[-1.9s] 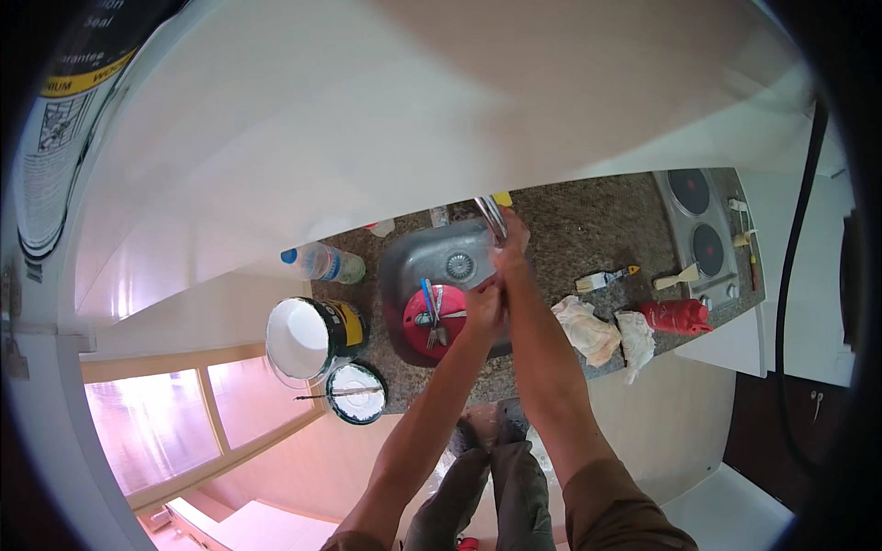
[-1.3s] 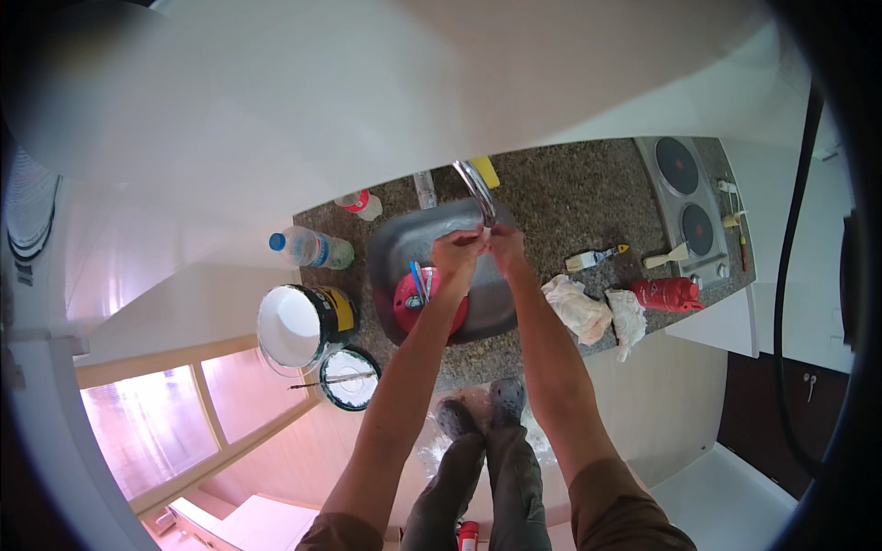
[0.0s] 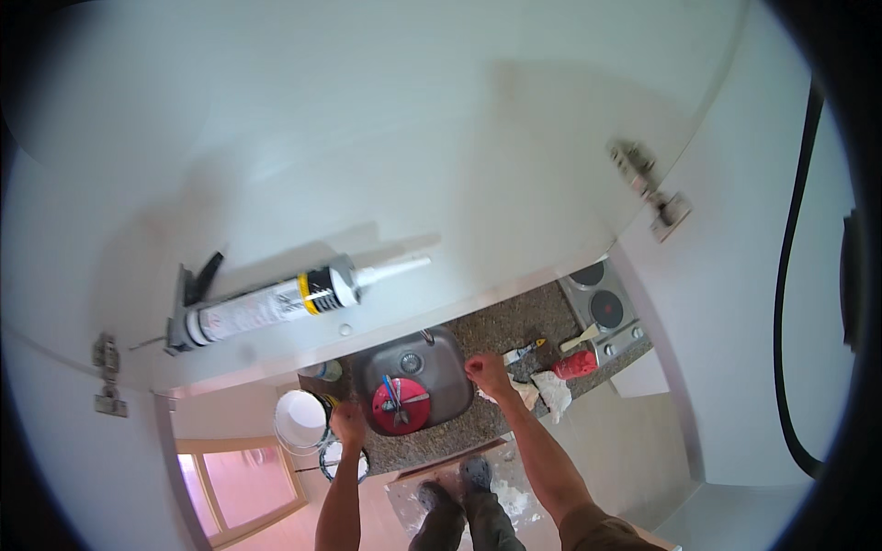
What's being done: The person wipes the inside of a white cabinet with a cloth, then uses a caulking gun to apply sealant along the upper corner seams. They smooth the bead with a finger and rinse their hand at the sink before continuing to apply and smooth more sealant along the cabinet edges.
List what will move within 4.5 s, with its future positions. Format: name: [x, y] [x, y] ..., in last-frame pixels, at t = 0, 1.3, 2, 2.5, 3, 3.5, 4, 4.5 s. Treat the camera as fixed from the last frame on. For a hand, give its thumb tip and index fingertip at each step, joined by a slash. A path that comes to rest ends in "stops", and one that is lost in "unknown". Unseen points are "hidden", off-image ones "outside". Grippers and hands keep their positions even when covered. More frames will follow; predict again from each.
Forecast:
left hand: [357, 406]/[354, 405] outside outside outside outside outside [300, 498]/[278, 487] [292, 341]/[274, 269]
right hand: [463, 368]/[462, 365] [383, 328]/[386, 317] [404, 325]/[408, 316] [440, 340]/[444, 337] [397, 331]/[398, 322] [413, 354]/[412, 351] [465, 357]/[459, 363] [533, 383]/[535, 367]

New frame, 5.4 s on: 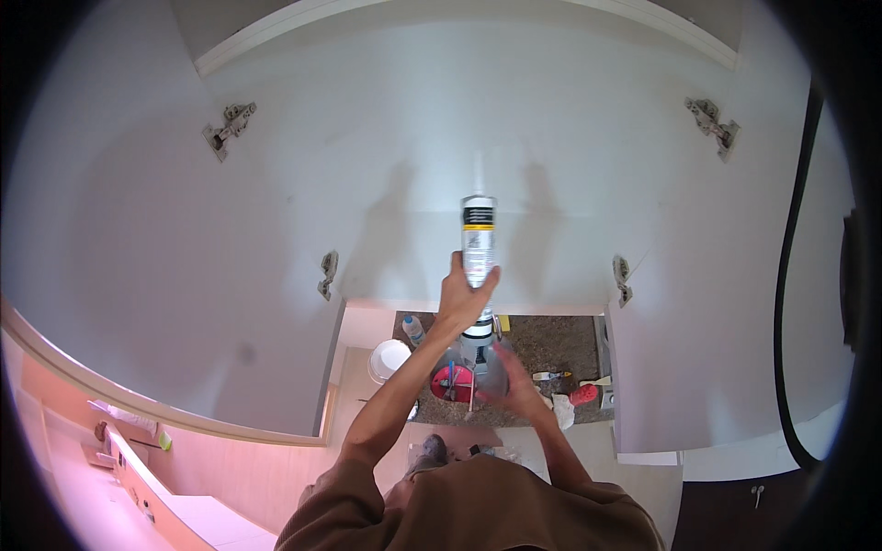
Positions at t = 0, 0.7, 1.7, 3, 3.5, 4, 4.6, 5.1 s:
grey caulking gun with sealant tube: [478, 282] [449, 299] [431, 324] [459, 371] [452, 390] [437, 416] [413, 468] [408, 463]
left hand: [494, 270]/[471, 263] [447, 276]/[424, 277] [428, 285]/[416, 280] [478, 388]/[462, 357] [462, 403]/[453, 374] [435, 426]/[428, 400] [421, 472]/[409, 461] [416, 467]/[403, 456]
right hand: [480, 390]/[495, 348] [482, 343]/[469, 343] [462, 368]/[448, 388] [476, 367]/[471, 348] [477, 392]/[465, 377] [479, 391]/[473, 386] [467, 336]/[476, 317] [469, 339]/[474, 322]

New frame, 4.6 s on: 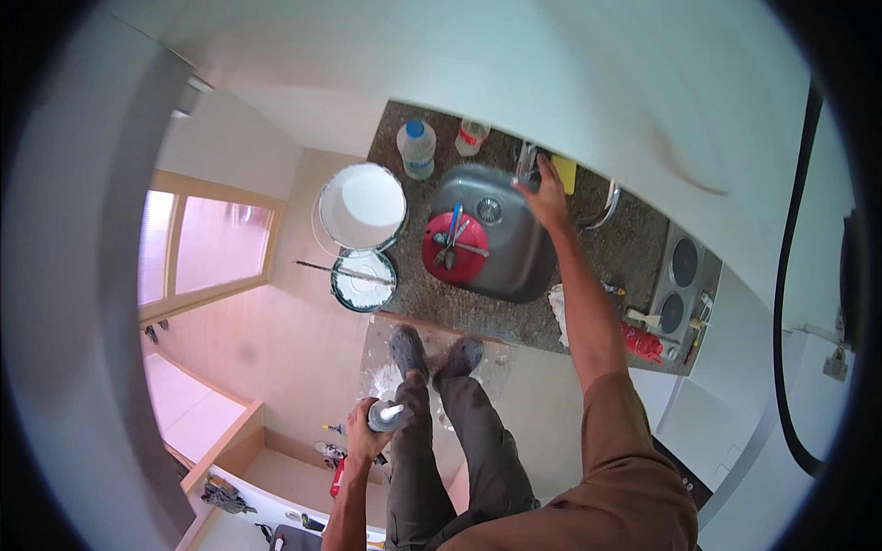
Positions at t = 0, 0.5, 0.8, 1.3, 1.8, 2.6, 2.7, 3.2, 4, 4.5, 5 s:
grey caulking gun with sealant tube: [382, 417] [374, 409] [377, 406] [378, 410] [374, 407] [373, 402] [372, 404] [363, 404] [576, 494] [808, 389] [742, 41]
left hand: [394, 420]/[375, 400] [386, 410]/[367, 391] [388, 407]/[370, 388] [390, 411]/[371, 392] [389, 406]/[368, 390] [389, 402]/[366, 385] [387, 403]/[365, 386] [384, 399]/[359, 386] [620, 473]/[580, 343] unknown
right hand: [515, 186]/[538, 158] [514, 192]/[531, 165] [522, 218]/[534, 204] [539, 231]/[544, 232] [539, 236]/[542, 234] [535, 227]/[535, 227] [526, 212]/[529, 212] [533, 172]/[533, 171] [548, 426]/[554, 380] outside/[714, 523] [803, 347]/[776, 310]

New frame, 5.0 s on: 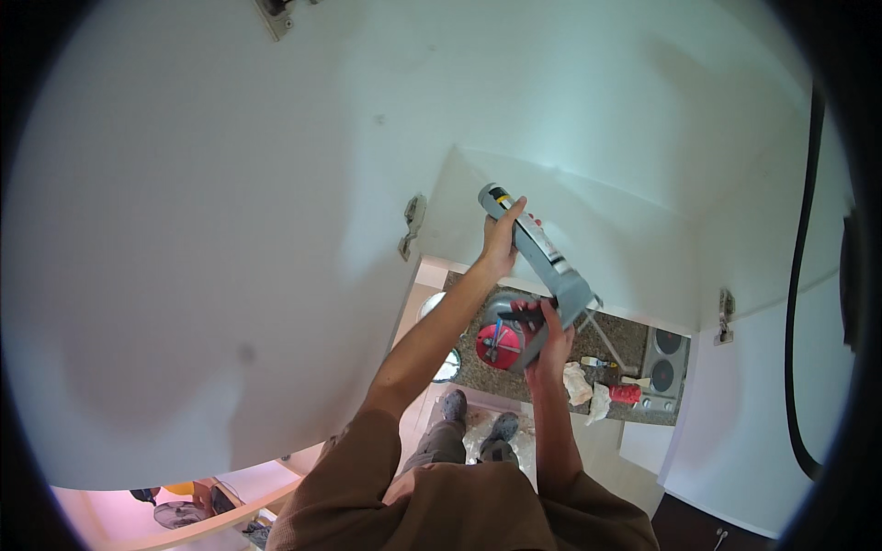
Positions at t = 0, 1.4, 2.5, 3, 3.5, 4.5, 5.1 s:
grey caulking gun with sealant tube: [539, 252] [500, 207] stops
left hand: [523, 202]/[520, 207] [495, 173]/[484, 185] [496, 169]/[494, 180] [495, 169]/[493, 180] [497, 170]/[493, 183] stops
right hand: [546, 304]/[544, 301] [498, 236]/[492, 239] [488, 231]/[491, 239] [486, 232]/[489, 242] [489, 235]/[492, 244] [486, 239]/[491, 251] [484, 241]/[489, 253]

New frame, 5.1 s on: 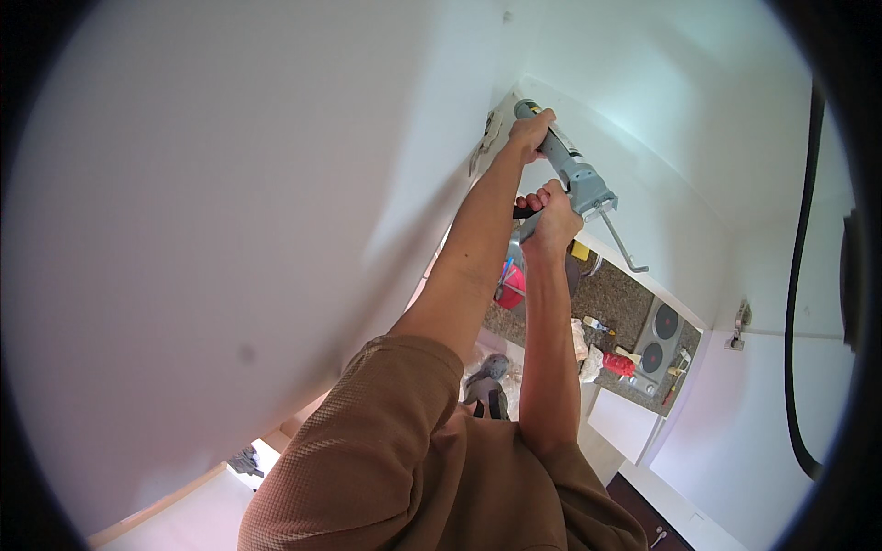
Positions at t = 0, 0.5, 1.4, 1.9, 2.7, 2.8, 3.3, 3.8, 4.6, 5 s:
grey caulking gun with sealant tube: [561, 153] [562, 156] [563, 159] [562, 157] [551, 158] [552, 159] [552, 167] [550, 172] [546, 181] [543, 185]
left hand: [552, 115]/[543, 126] [552, 116]/[543, 128] [554, 118]/[546, 131] [552, 116]/[544, 127] [543, 114]/[539, 127] [541, 114]/[538, 127] [540, 118]/[536, 132] [536, 123]/[534, 136] [532, 132]/[530, 148] [524, 137]/[526, 154]
right hand: [545, 181]/[549, 195] [546, 183]/[549, 199] [548, 188]/[552, 202] [545, 185]/[549, 200] [537, 188]/[540, 199] [537, 188]/[539, 199] [536, 196]/[541, 204] [534, 204]/[541, 212] [534, 212]/[537, 220] [531, 223]/[538, 227]

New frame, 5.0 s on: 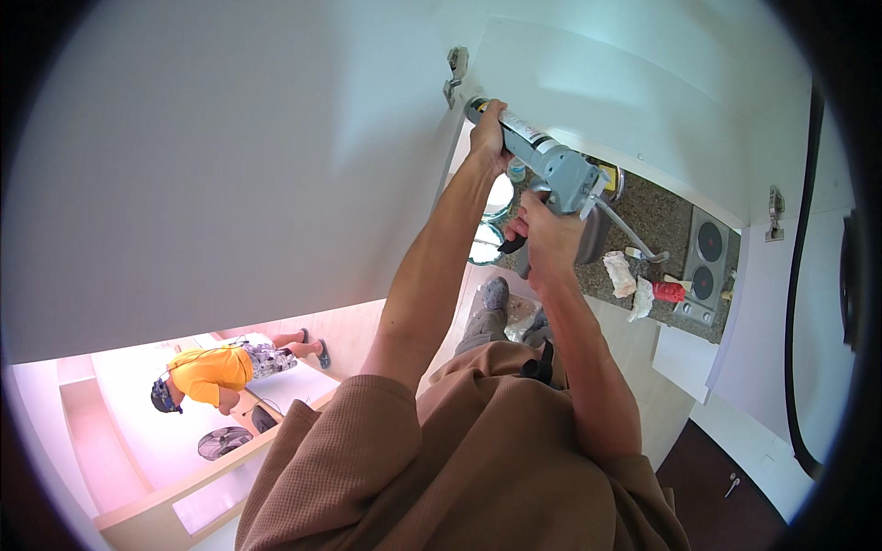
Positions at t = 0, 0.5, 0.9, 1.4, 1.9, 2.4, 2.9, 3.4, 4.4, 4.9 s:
grey caulking gun with sealant tube: [529, 147] [529, 150] [538, 147] [564, 139] [590, 255] [594, 269] [447, 329] [401, 408] [401, 393] [403, 384]
left hand: [499, 102]/[508, 117] [496, 106]/[505, 120] [496, 102]/[507, 113] [508, 101]/[519, 116] [613, 233]/[578, 216] [618, 269]/[587, 251] [471, 321]/[453, 310] [420, 403]/[408, 393] [419, 387]/[404, 376] [423, 380]/[409, 369]
right hand: [520, 195]/[530, 196] [526, 200]/[536, 203] [545, 201]/[549, 206] [591, 193]/[597, 200] [620, 313]/[607, 317] [590, 316]/[575, 325] [543, 98]/[545, 70] [482, 32]/[485, 16] [486, 31]/[484, 20] [486, 36]/[483, 25]

